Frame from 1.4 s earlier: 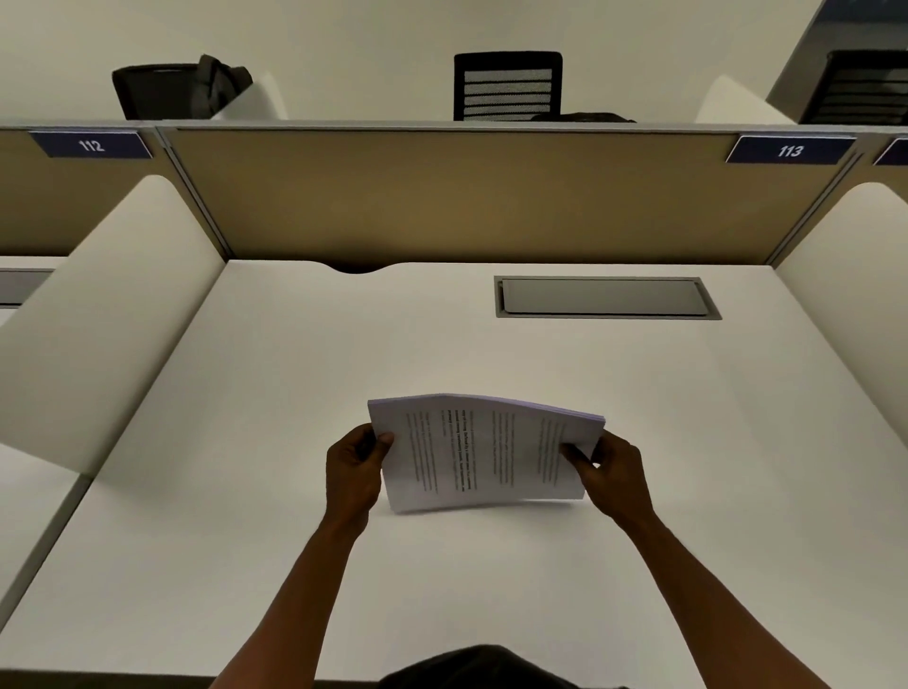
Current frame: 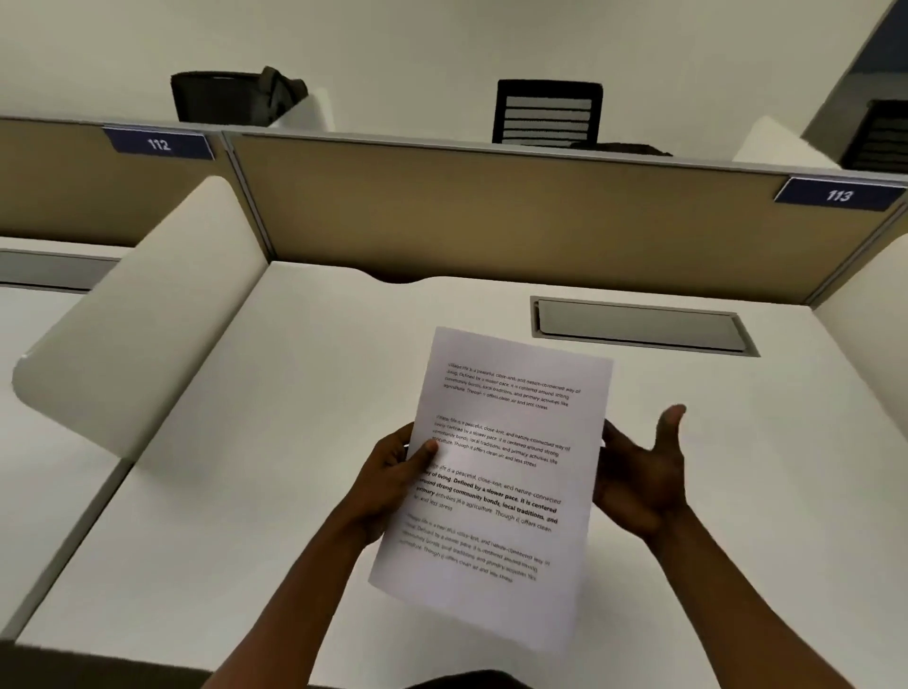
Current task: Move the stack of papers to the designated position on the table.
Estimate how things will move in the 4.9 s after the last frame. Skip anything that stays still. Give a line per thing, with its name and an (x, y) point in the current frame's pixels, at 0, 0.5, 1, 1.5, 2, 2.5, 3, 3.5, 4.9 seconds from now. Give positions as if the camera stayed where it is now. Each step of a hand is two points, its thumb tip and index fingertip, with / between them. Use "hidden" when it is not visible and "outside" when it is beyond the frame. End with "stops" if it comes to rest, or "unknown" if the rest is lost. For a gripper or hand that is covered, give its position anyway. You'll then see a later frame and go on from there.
stack of printed white papers: (497, 483) (455, 485) (447, 487) (464, 378) (468, 312) (473, 321) (478, 326) stops
left hand: (438, 442)/(449, 432) (403, 446)/(407, 439) (378, 464)/(395, 461) (402, 362)/(417, 350) (423, 292)/(423, 285) (436, 304)/(428, 301) (447, 313)/(430, 307) (448, 316)/(432, 310) (443, 319)/(435, 314)
right hand: (661, 400)/(560, 406) (522, 458)/(514, 449) (510, 453)/(498, 454) (523, 355)/(519, 355) (515, 295)/(511, 299) (519, 307)/(516, 312) (515, 320)/(523, 318) (517, 321)/(527, 320) (520, 322)/(528, 327)

